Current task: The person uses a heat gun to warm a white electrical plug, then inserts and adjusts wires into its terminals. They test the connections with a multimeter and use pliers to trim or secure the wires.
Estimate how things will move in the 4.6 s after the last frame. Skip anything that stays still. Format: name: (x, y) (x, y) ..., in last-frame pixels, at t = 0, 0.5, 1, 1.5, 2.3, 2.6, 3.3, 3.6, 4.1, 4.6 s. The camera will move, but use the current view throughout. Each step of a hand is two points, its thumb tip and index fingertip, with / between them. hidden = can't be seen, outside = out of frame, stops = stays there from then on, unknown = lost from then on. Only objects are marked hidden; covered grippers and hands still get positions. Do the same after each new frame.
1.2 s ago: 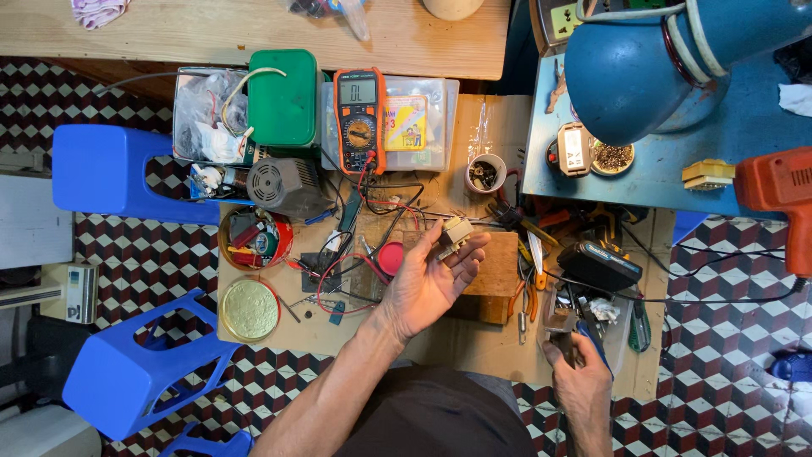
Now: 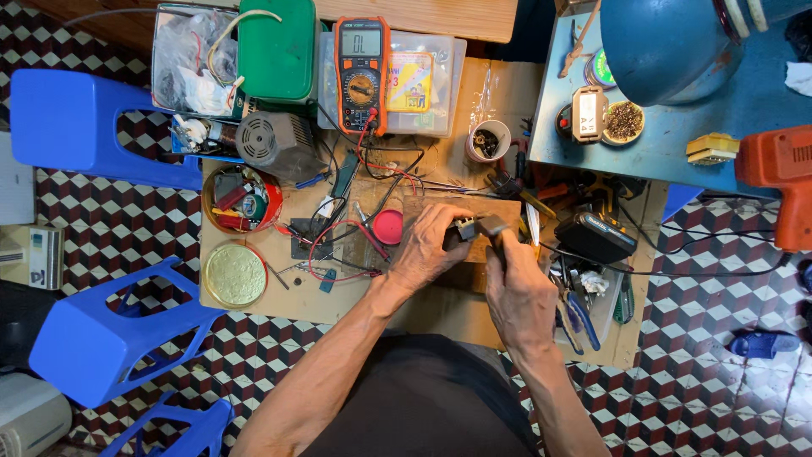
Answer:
small transformer with cream winding: (462, 232) (463, 230) (468, 229) (471, 226) (521, 226) (528, 235) (470, 230) (464, 234) (455, 241) (448, 243)
hammer with wooden handle: (499, 246) (488, 250) (507, 250) (508, 242) (621, 349) stops
left hand: (463, 241)/(467, 214) (467, 243)/(468, 212) (469, 241)/(471, 213) (471, 238)/(474, 210) (458, 217)/(465, 200) (486, 221)/(501, 198) (486, 245)/(478, 217) (474, 246)/(465, 220) (456, 264)/(447, 219) (447, 265)/(441, 221)
right hand: (496, 253)/(506, 230) (489, 260)/(495, 236) (508, 256)/(517, 231) (510, 251)/(520, 230) (569, 275)/(589, 257) (519, 229)/(524, 216) (541, 219)/(500, 223) (588, 272)/(570, 270) (501, 277)/(515, 271) (505, 289)/(513, 290)

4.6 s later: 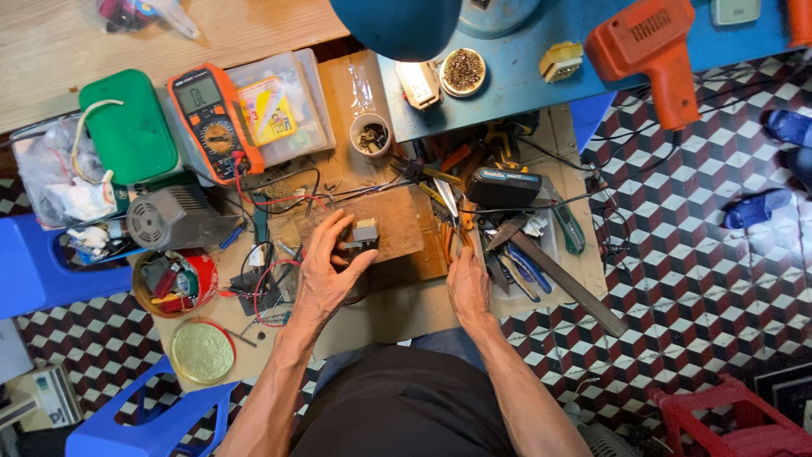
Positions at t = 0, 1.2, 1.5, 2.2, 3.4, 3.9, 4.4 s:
small transformer with cream winding: (363, 235) (323, 200) stops
hammer with wooden handle: (558, 274) (599, 257) (567, 228) (528, 237) (530, 218) hidden hidden
blue-handled pliers: (524, 264) (524, 264) (524, 264) (491, 246) (473, 256) (460, 255) (459, 227)
left hand: (372, 256)/(351, 217) (427, 259)/(425, 262) (490, 264)/(470, 251) (499, 237)/(463, 221) (469, 256)/(453, 240) (434, 248)/(427, 240) (382, 263)/(365, 255)
right hand: (453, 254)/(463, 252) (599, 270)/(593, 288) (566, 236)/(562, 248) (519, 249)/(523, 229) (476, 235)/(484, 223) (451, 232)/(462, 204) (452, 226)/(454, 190)

